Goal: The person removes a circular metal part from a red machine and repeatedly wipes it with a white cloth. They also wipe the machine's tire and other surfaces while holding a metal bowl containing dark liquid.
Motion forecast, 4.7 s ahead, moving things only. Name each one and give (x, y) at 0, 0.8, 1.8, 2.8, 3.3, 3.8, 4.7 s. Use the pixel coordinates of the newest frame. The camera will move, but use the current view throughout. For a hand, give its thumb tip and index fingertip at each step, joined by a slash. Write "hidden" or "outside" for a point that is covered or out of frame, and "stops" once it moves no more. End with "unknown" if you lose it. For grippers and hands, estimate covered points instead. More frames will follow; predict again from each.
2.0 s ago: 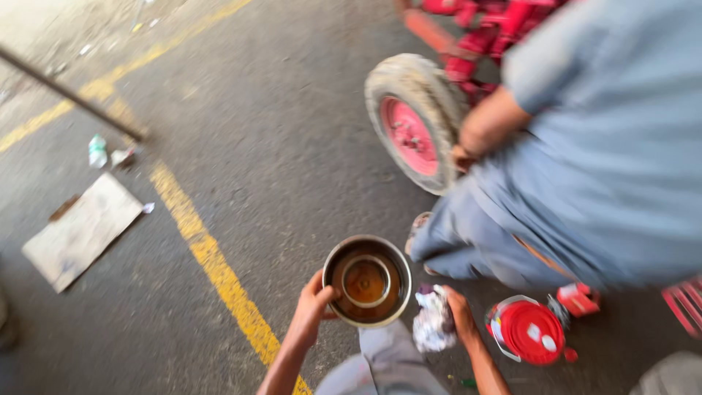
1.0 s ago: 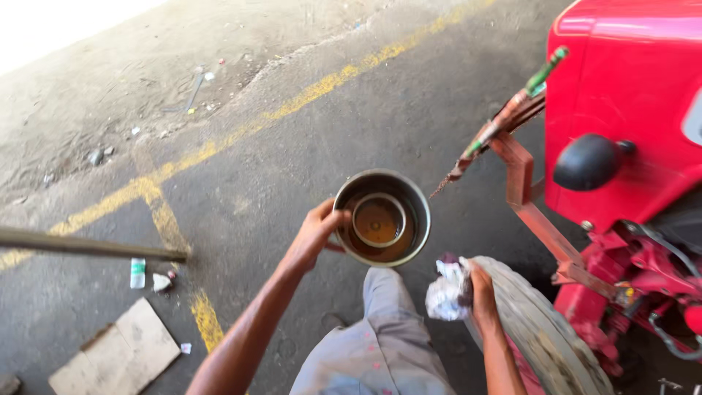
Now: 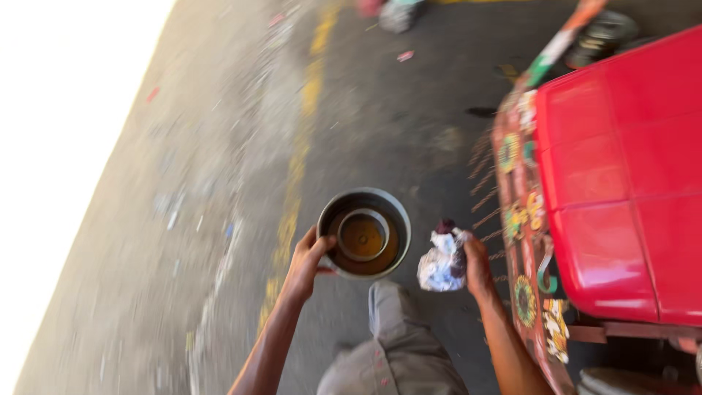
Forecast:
round metal oil bowl: (363, 233) (425, 41) outside outside outside outside outside
white cloth: (442, 263) (480, 113) outside outside outside outside outside
dark purple cloth strip: (445, 227) (482, 107) outside outside outside outside outside
clear plastic wrapper: (438, 275) (468, 120) outside outside outside outside outside
left hand: (330, 237)/(336, 228) outside/(401, 15) outside outside outside outside outside
right hand: (464, 240)/(452, 237) (525, 109)/(514, 105) outside outside outside outside outside

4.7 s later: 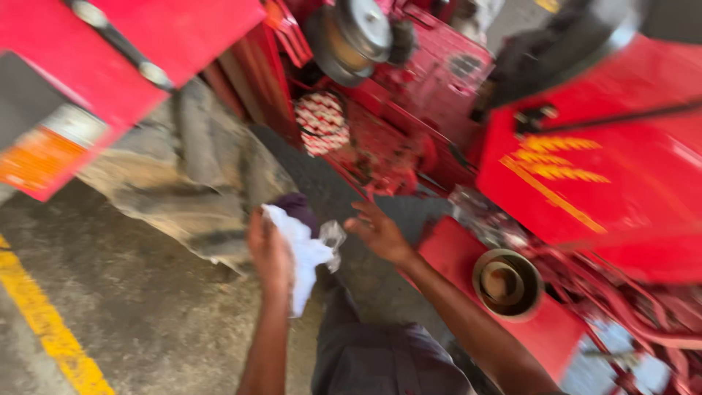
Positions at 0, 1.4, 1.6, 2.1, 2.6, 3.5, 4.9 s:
white cloth: (298, 255) (327, 196) (332, 182) (366, 151) (347, 169) outside outside
dark purple cloth strip: (296, 207) (442, 98) (438, 84) (410, 86) (410, 86) hidden hidden
clear plastic wrapper: (331, 241) hidden hidden (317, 250) (317, 250) (317, 250) hidden
left hand: (270, 220)/(274, 208) (337, 186)/(343, 187) (334, 173)/(342, 172) (323, 148)/(323, 145) (346, 166)/(356, 155) outside outside
right hand: (350, 230)/(350, 214) (499, 57)/(500, 57) (431, 79)/(430, 86) (389, 144)/(388, 143) (322, 200)/(340, 178) outside outside

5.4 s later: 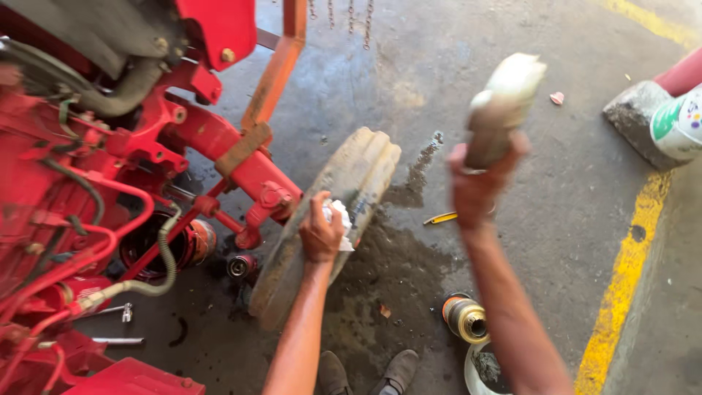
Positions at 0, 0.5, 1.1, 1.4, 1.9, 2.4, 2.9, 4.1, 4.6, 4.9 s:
white cloth: (339, 223) (343, 227) (348, 232) (344, 229) (351, 229) (348, 240) (353, 227) (346, 233) (351, 229) (347, 226)
round metal mesh filter: (501, 110) (459, 87) (460, 92) (451, 125) (460, 43) outside outside (545, 38) (544, 42) (447, 24)
left hand: (329, 205)/(324, 193) (334, 217)/(332, 206) (341, 219)/(340, 210) (339, 216)/(339, 209) (346, 222)/(344, 210) (341, 221)/(340, 210) (344, 215)/(345, 204) (338, 218)/(339, 210) (343, 214)/(344, 207) (341, 213)/(342, 207)
right hand: (459, 152)/(496, 138) (443, 92)/(474, 70) (440, 118)/(465, 100) (463, 109)/(459, 103) (443, 68)/(463, 63) (440, 42)/(478, 23) (505, 39)/(533, 33) (493, 80)/(510, 71) (479, 69)/(504, 64) (433, 58)/(458, 56)

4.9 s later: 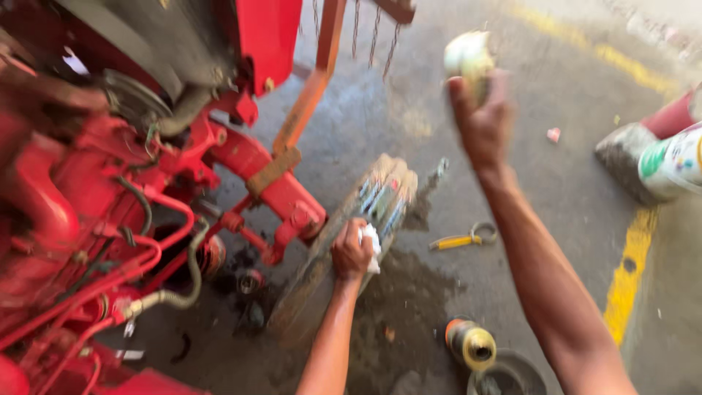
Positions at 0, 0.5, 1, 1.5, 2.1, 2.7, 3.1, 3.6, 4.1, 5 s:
round metal mesh filter: (469, 66) (555, 58) (447, 178) (396, 173) (424, 126) (492, 72) (486, 95) (524, 58) (546, 70) outside
left hand: (364, 232)/(364, 226) (364, 234)/(364, 226) (361, 231)/(363, 226) (362, 228)/(362, 221) (359, 228)/(360, 221) (361, 222)/(362, 217) (364, 233)/(365, 228) (361, 230)/(361, 225) (360, 232)/(361, 227) outside
right hand: (456, 94)/(478, 92) (522, 89)/(547, 76) (474, 170)/(456, 159) (378, 183)/(400, 161) (408, 135)/(429, 131) (466, 94)/(491, 76) (475, 112)/(493, 106) (486, 88)/(517, 77) (475, 116)/(511, 102) (315, 359)/(288, 350)

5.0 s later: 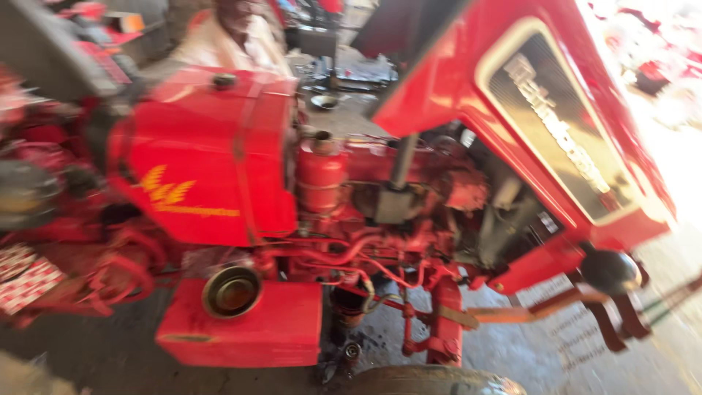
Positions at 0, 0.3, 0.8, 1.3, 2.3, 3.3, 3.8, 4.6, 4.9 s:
white cloth: hidden hidden (273, 344) (306, 273) (327, 278) (359, 272) (359, 285) (327, 309) (361, 262)
round metal mesh filter: (438, 390) (347, 380) (293, 280) (306, 288) (322, 254) (320, 277) (326, 290) (329, 268) (307, 246)
left hand: (389, 368)/(398, 364) (295, 374)/(328, 362) (264, 289)/(284, 286) (287, 268)/(301, 281) (303, 248)/(313, 253) (321, 284)/(323, 283) (316, 265)/(321, 281) (288, 245)/(305, 248) (274, 235)/(295, 231)
right hand: (465, 348)/(447, 340) (400, 336)/(381, 321) (270, 340)/(282, 318) (312, 294)/(303, 272) (338, 270)/(348, 260) (357, 270)/(359, 274) (356, 272)/(357, 277) (341, 283)/(332, 280) (374, 259)/(370, 251)

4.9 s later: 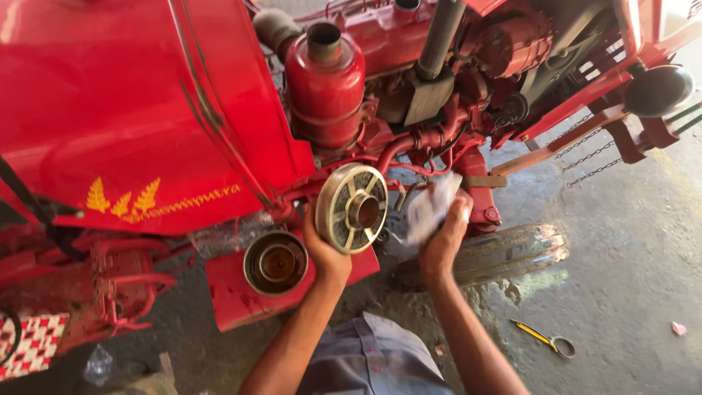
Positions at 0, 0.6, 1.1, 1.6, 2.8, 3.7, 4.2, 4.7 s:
white cloth: (430, 210) (395, 227) (402, 240) (416, 216) (431, 236) (423, 168) (414, 206) (408, 184)
round metal mesh filter: (352, 208) (373, 215) (395, 213) (387, 207) (334, 214) (350, 245) (348, 240) (363, 253)
left hand: (305, 210)/(327, 195) (338, 215)/(346, 207) (362, 225)/(369, 189) (344, 199)/(359, 184) (280, 214)/(305, 196) (294, 234)/(318, 223) (303, 232)/(323, 219) (310, 237)/(333, 229)
right hand: (447, 203)/(435, 192) (370, 228)/(373, 210) (393, 213)/(384, 207) (394, 218)/(392, 209) (414, 232)/(408, 219) (417, 167)/(413, 164) (433, 198)/(419, 180) (404, 188)/(403, 173)

